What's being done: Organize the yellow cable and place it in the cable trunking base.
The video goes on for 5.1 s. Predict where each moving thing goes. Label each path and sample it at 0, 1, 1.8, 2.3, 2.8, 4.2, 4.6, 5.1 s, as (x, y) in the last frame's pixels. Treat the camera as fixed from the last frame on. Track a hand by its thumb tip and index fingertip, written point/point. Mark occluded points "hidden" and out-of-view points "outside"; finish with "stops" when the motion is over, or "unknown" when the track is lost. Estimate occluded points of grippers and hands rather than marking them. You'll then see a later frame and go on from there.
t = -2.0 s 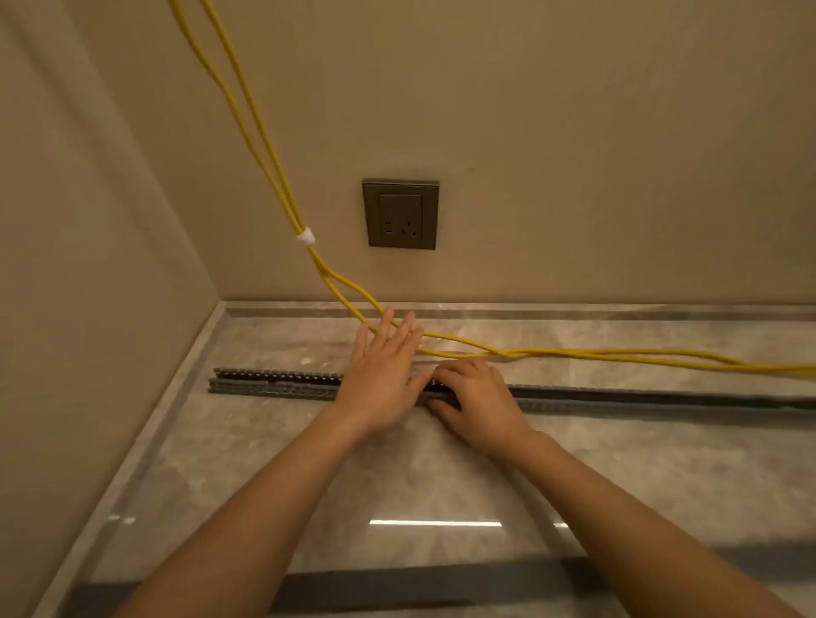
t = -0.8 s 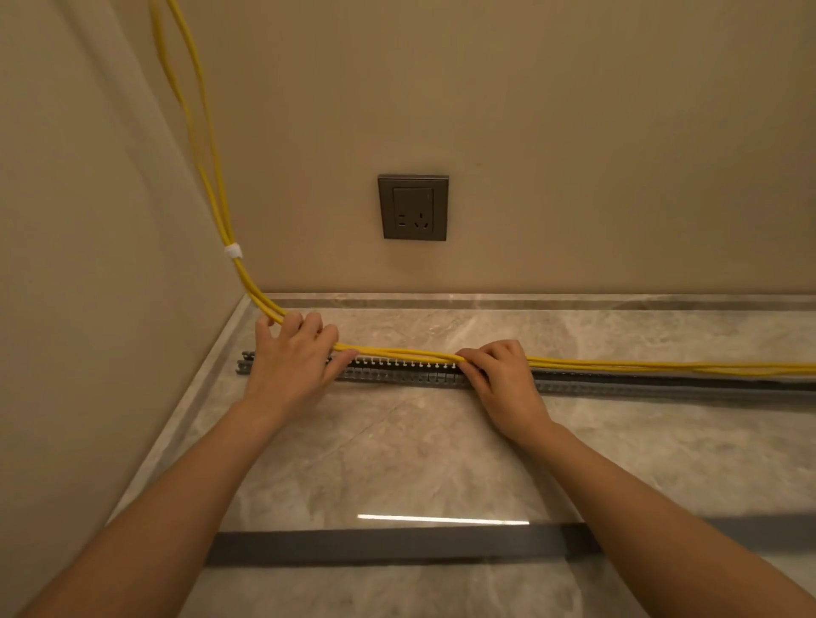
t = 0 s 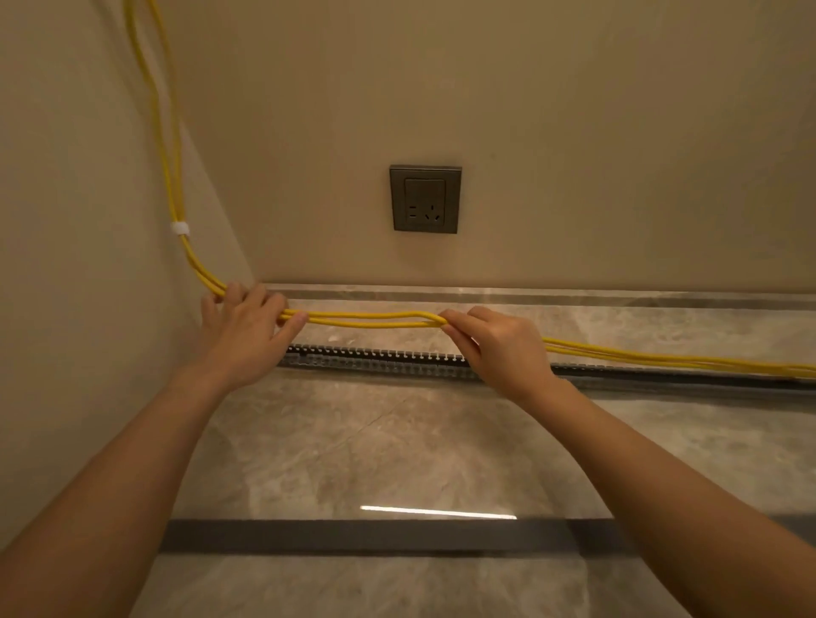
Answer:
yellow cable bundle: (383, 320) (354, 350) (363, 351) (357, 350) (357, 350) (351, 355) (352, 357) (357, 359)
left hand: (302, 310)/(277, 321) (260, 334)/(274, 324) (266, 336)/(274, 317) (264, 337)/(271, 335) (262, 340)/(272, 327) (272, 371)/(273, 325) (323, 377)/(309, 333) (305, 356)/(289, 333)
right hand: (446, 324)/(443, 317) (410, 357)/(405, 350) (420, 368)/(401, 347) (400, 371)/(392, 346) (383, 352)/(373, 347) (381, 387)/(367, 347) (376, 389)/(367, 349) (409, 378)/(374, 351)

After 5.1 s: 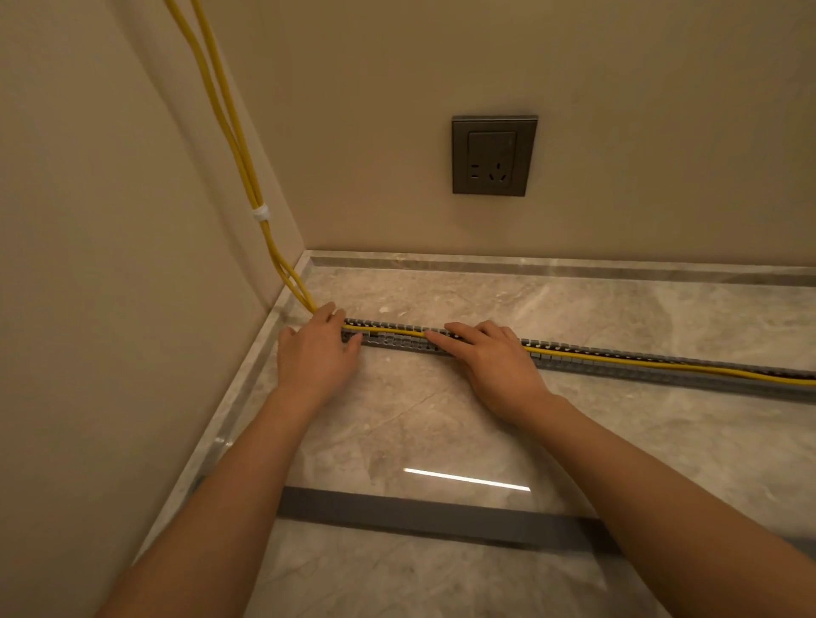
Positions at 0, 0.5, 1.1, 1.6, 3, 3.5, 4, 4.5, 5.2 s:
yellow cable bundle: (411, 333) (410, 335) (415, 337) (419, 340) (461, 336) (528, 345) (662, 364) (730, 373) outside
slotted grey trunking base: (612, 364) (612, 364) (612, 364) (612, 364) (612, 364) (612, 364) (612, 364) (643, 373) (641, 375)
left hand: (358, 326)/(342, 302) (347, 349)/(330, 305) (347, 344)/(326, 308) (352, 346)/(328, 302) (359, 328)/(341, 297) (488, 340)/(476, 303) (663, 414)/(663, 357) (713, 373)/(678, 365) outside/(804, 377)
right hand: (465, 354)/(429, 325) (470, 352)/(436, 322) (476, 354)/(445, 321) (479, 357)/(446, 324) (498, 361)/(478, 321) (572, 379)/(557, 337) (693, 392)/(691, 354) (778, 369)/(754, 361) outside

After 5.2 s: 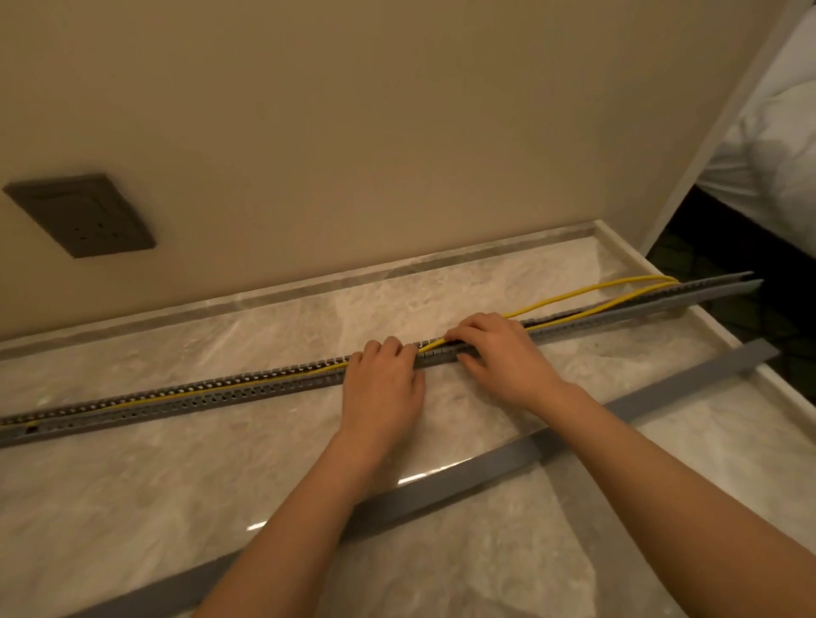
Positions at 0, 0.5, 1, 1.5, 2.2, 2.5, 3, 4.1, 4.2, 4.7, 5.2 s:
yellow cable bundle: (430, 347) (464, 338) (494, 330) (540, 320) (524, 329) (524, 328) (545, 321) (534, 328) (530, 329) stops
slotted grey trunking base: (370, 368) (362, 371) (390, 363) (418, 361) (441, 363) (442, 361) (441, 359) (442, 362) (440, 362) stops
left hand: (419, 364)/(414, 348) (453, 343)/(436, 346) (579, 306)/(563, 293) (642, 298)/(615, 294) (639, 299)/(620, 293) (638, 299)/(623, 294) (635, 298)/(620, 296) (621, 315)/(622, 305) stops
right hand: (457, 351)/(445, 331) (486, 323)/(472, 310) (649, 271)/(631, 268) (772, 274)/(760, 261) (659, 341)/(654, 347) (673, 348)/(678, 353) (757, 273)/(766, 276) (758, 284)/(759, 294) (756, 286)/(753, 299) (747, 273)/(746, 274) (701, 293)/(707, 286)

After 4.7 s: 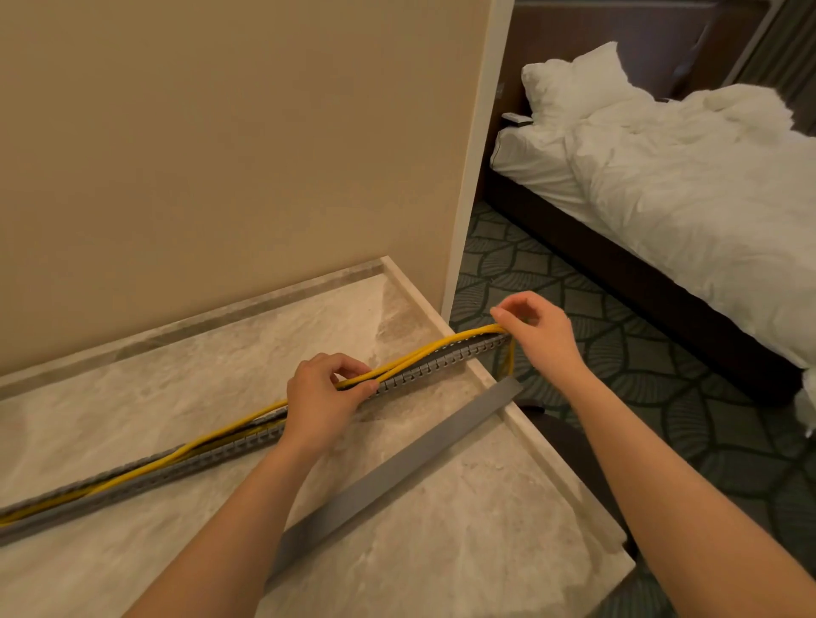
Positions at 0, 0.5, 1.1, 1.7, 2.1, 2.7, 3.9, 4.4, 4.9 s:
yellow cable bundle: (270, 412) (271, 412) (273, 411) (272, 411) (274, 410) (271, 410) (88, 495) (120, 484) (227, 443)
slotted grey trunking base: (217, 450) (213, 450) (220, 448) (220, 449) (223, 448) (225, 450) (113, 479) (138, 470) (189, 455)
left hand: (377, 378)/(373, 372) (379, 377)/(373, 371) (379, 379)/(372, 375) (378, 378)/(372, 375) (378, 378)/(372, 373) (376, 381)/(374, 377) (224, 454)/(228, 440) (270, 429)/(260, 432) (370, 406)/(360, 395)
right hand: (494, 309)/(495, 310) (458, 335)/(467, 324) (484, 319)/(492, 337) (467, 336)/(490, 311) (485, 331)/(493, 323) (476, 331)/(495, 322) (281, 440)/(275, 416) (330, 408)/(324, 391) (439, 362)/(445, 354)

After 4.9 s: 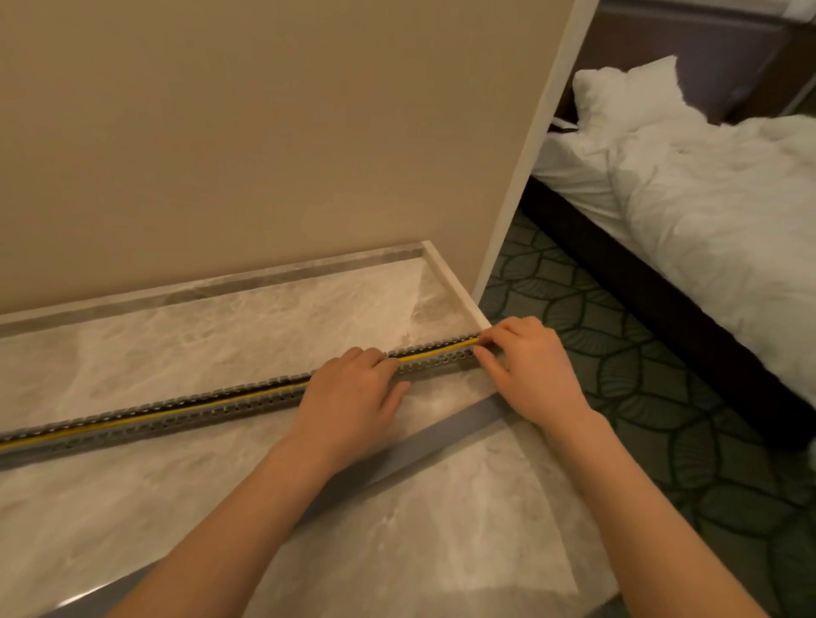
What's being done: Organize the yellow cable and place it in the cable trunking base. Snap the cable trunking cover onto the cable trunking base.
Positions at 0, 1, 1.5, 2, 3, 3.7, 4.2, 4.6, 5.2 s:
yellow cable bundle: (268, 394) (297, 390) (305, 386) (289, 391) hidden hidden hidden hidden hidden
slotted grey trunking base: (210, 408) (239, 403) (239, 403) (220, 402) (198, 386) stops
left hand: (408, 378)/(396, 368) (386, 381)/(393, 366) (382, 399)/(382, 399) (387, 386)/(386, 375) outside outside outside outside outside
right hand: (476, 347)/(481, 341) (551, 341)/(537, 346) (536, 337)/(533, 336) (554, 309)/(545, 322) outside outside outside outside outside

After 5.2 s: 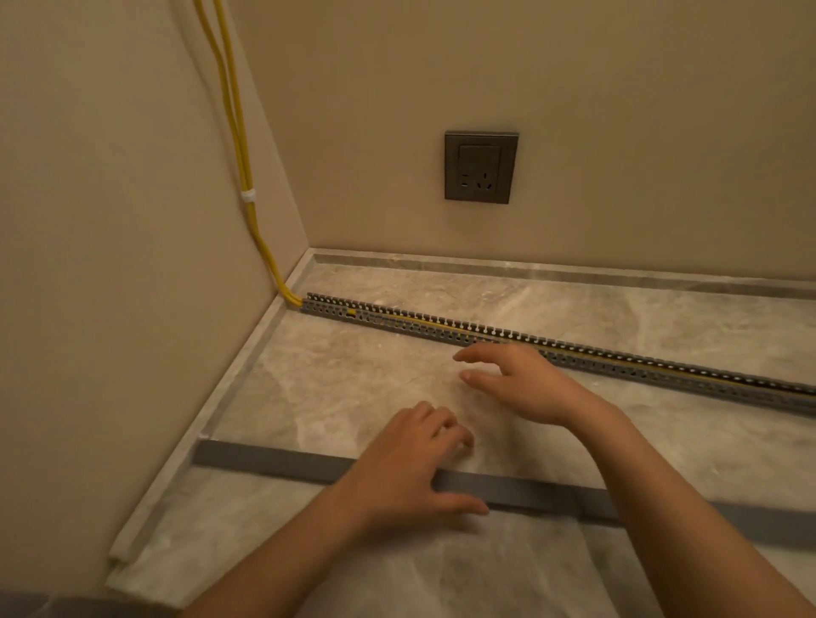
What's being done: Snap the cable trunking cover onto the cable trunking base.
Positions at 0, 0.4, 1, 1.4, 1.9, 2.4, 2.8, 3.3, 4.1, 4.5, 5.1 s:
flat grey trunking cover: (548, 497) (558, 470) (520, 344) (527, 310) (561, 335) (568, 362) (543, 364) (530, 355) (510, 359) (515, 357) (498, 332)
left hand: (489, 503)/(471, 443) (492, 475)/(469, 439) (491, 349)/(473, 317) (499, 316)/(483, 290) (450, 314)/(436, 299) (414, 323)/(402, 316) (362, 300)/(358, 290) (318, 296)/(314, 303) (337, 347)/(340, 320) (337, 330)/(343, 310) (278, 317)/(258, 294)
right hand: (459, 371)/(449, 353) (462, 406)/(448, 386) (492, 374)/(508, 344) (500, 327)/(521, 315) (524, 344)/(534, 335) (472, 356)/(467, 330) (430, 346)/(414, 322) (406, 335)/(405, 328) (406, 336)/(398, 338) (380, 339)/(353, 301) (372, 326)/(350, 293)

